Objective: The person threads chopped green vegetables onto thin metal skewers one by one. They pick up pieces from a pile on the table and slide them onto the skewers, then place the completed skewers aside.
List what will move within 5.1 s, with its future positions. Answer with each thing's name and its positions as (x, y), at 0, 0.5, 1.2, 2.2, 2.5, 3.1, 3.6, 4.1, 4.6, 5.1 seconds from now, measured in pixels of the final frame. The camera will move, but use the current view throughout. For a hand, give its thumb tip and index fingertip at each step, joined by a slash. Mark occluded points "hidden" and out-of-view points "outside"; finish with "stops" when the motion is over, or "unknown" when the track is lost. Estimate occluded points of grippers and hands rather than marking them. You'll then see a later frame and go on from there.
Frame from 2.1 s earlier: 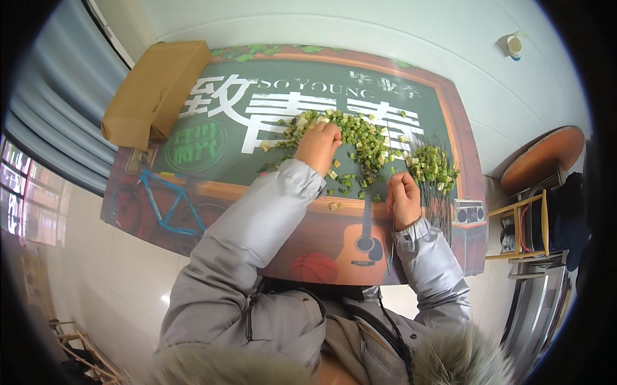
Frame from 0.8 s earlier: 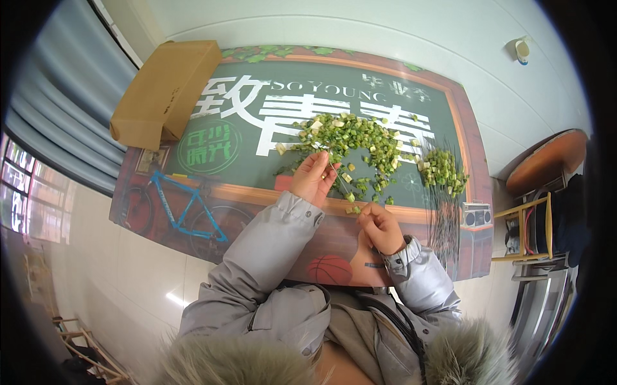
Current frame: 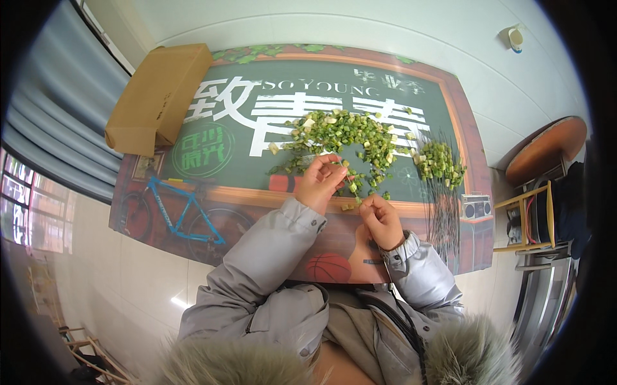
thin metal skewer: (362, 208) (365, 208) (379, 212) (380, 211) (364, 209) stops
chopped green vegetable piece: hidden hidden hidden hidden (329, 141) (336, 145) (346, 154) (353, 159) (352, 159) (349, 154)
left hand: (342, 170)/(339, 160) (344, 172)/(343, 163) (343, 125)/(342, 121) (350, 129)/(350, 123) (324, 141)/(331, 142) (327, 146)/(332, 146) (341, 156)/(345, 153) (350, 166)/(354, 155) (346, 161)/(352, 156) (341, 156)/(345, 152)
right hand: (362, 209)/(363, 213) (364, 207)/(365, 212) (378, 194)/(375, 199) (379, 191)/(375, 196) (364, 204)/(362, 210) (363, 206)/(362, 212) (366, 205)/(363, 210) (367, 203)/(364, 207) stops

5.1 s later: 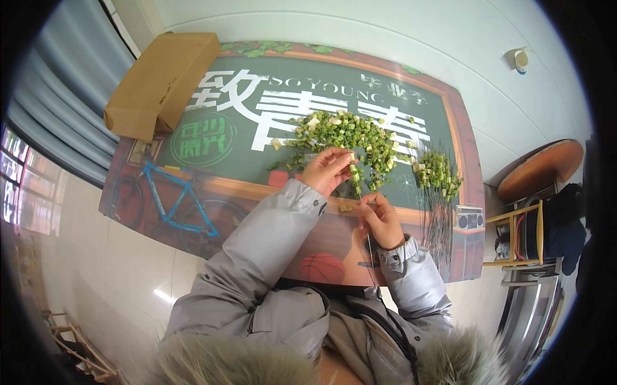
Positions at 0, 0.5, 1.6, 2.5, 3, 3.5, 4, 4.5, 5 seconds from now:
thin metal skewer: (364, 212) (419, 212) (440, 208) hidden hidden hidden hidden hidden hidden
metal skewer with vegetable pieces: hidden hidden hidden (458, 212) (468, 210) (451, 195) hidden hidden hidden
thin metal skewer: hidden hidden hidden hidden hidden hidden hidden (463, 207) (440, 208)
left hand: (344, 157)/(348, 154) (356, 167)/(357, 166) (350, 161)/(355, 170) (349, 162)/(353, 171) (350, 162)/(353, 171) (350, 161)/(354, 171) stops
right hand: (364, 205)/(362, 207) (414, 220)/(413, 221) (449, 202)/(451, 193) (459, 211)/(464, 208) (471, 197)/(476, 199) (451, 187)/(454, 188) (462, 199)/(466, 203) (464, 198)/(465, 203) (448, 204)/(446, 201)

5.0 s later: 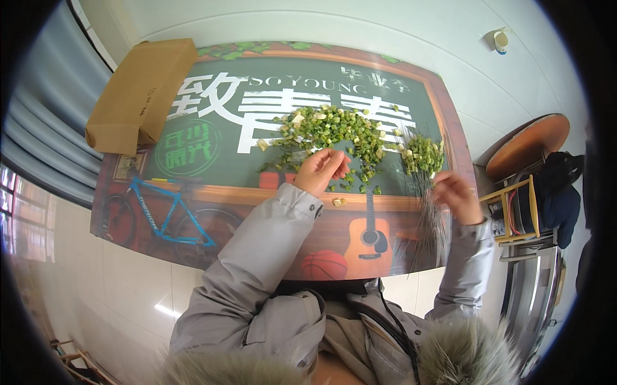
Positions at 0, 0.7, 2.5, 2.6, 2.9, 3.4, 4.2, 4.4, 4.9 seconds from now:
thin metal skewer: (434, 193) (362, 205) (358, 200) (358, 200) (359, 201) (367, 206) (373, 212) stops
chopped green vegetable piece: hidden hidden (327, 140) (327, 140) (328, 141) (347, 161) (364, 172) hidden hidden
left hand: (340, 154)/(347, 160) (340, 159)/(344, 158) (319, 144)/(324, 139) (321, 145)/(325, 140) (322, 146)/(327, 141) (341, 164)/(345, 157) (353, 172)/(354, 171) (344, 162)/(344, 159) (347, 152)/(350, 146)
right hand: (441, 187)/(439, 184) (358, 199)/(356, 206) (356, 198)/(351, 199) (357, 198)/(351, 199) (356, 197)/(351, 198) (359, 192)/(353, 190) (368, 181)/(367, 182) (375, 175)/(373, 175) (372, 175)/(371, 176)

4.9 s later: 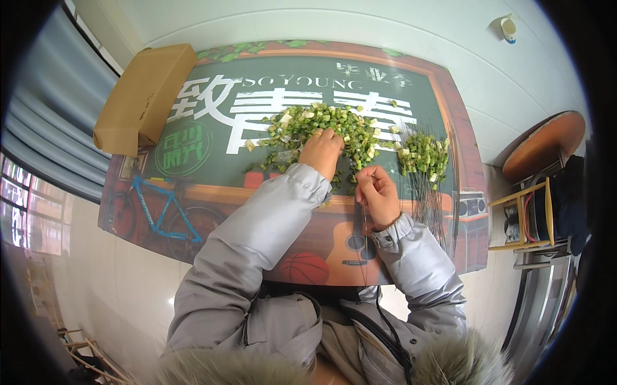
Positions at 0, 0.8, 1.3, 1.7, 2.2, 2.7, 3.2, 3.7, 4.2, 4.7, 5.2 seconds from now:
thin metal skewer: (363, 212) (362, 212) (346, 199) (346, 203) (347, 204) (357, 212) (359, 213) (365, 211) (362, 208) (361, 207) (340, 207)
chopped green vegetable piece: hidden hidden (302, 133) (307, 138) (313, 147) (336, 170) (340, 171) hidden hidden hidden hidden
left hand: (337, 151)/(340, 145) (335, 156)/(333, 148) (293, 137)/(300, 134) (298, 141)/(308, 135) (306, 151)/(313, 145) (327, 169)/(331, 164) (330, 170)/(332, 167) (266, 128)/(270, 130) (311, 144)/(314, 141) (310, 143)/(315, 138) (290, 145)/(295, 147)
right hand: (361, 176)/(360, 177) (358, 178)/(357, 180) (343, 196)/(341, 195) (342, 198)/(340, 197) (344, 197)/(342, 197) (347, 190)/(343, 191) (351, 187)/(347, 187) (360, 178)/(356, 180) (359, 176)/(355, 178) (357, 176)/(353, 177) (339, 201)/(337, 201)

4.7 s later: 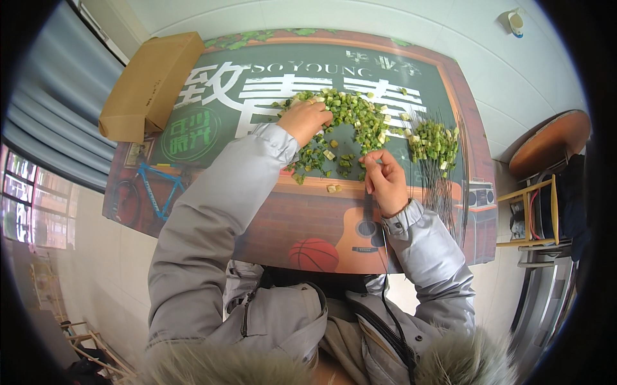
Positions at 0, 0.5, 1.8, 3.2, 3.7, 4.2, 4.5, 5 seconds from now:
thin metal skewer: (372, 193) (351, 192) (355, 193) (374, 196) (371, 194) (371, 195) (372, 195) (359, 191)
chopped green vegetable piece: hidden (308, 129) (332, 144) hidden hidden hidden hidden hidden
left hand: (320, 128)/(325, 123) (301, 128)/(306, 130) (322, 147)/(326, 146) (316, 134)/(312, 130) (322, 115)/(320, 111) (325, 119)/(323, 113) (322, 134)/(319, 123) (310, 129)/(315, 127)
right hand: (368, 160)/(364, 162) (350, 185)/(348, 186) (351, 183)/(349, 185) (370, 164)/(366, 167) (367, 164)/(363, 167) unknown

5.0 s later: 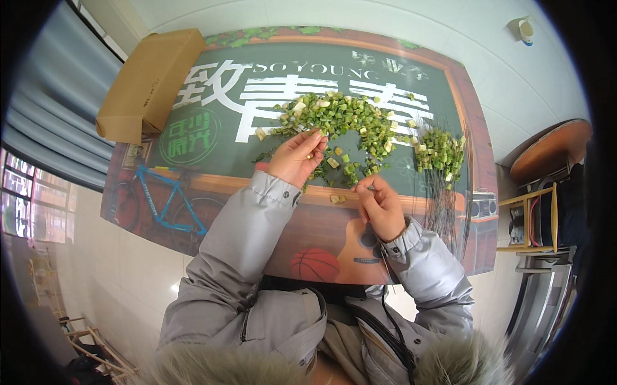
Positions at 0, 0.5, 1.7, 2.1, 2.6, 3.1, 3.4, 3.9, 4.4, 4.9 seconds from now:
thin metal skewer: (362, 202) (356, 202) (361, 206) (361, 206) (360, 206) (370, 209) (373, 203) (460, 192) hidden hidden
chopped green vegetable piece: (323, 134) (319, 133) (336, 152) (338, 152) (336, 150) hidden hidden hidden hidden hidden
left hand: (314, 135)/(319, 134) (309, 132)/(316, 138) (328, 150)/(333, 151) (328, 152)/(332, 151) (327, 149)/(330, 147) (293, 123)/(297, 133) (293, 126)/(298, 125) (294, 125)/(298, 120) (290, 122)/(294, 117) (289, 123)/(294, 119)
right hand: (361, 188)/(357, 191) (355, 194)/(353, 197) (356, 194)/(354, 197) (356, 193)/(354, 195) (355, 197)/(353, 194) (364, 184)/(360, 184) (371, 177)/(369, 177) (461, 170)/(460, 172) (477, 186)/(484, 185) (476, 188)/(480, 196)

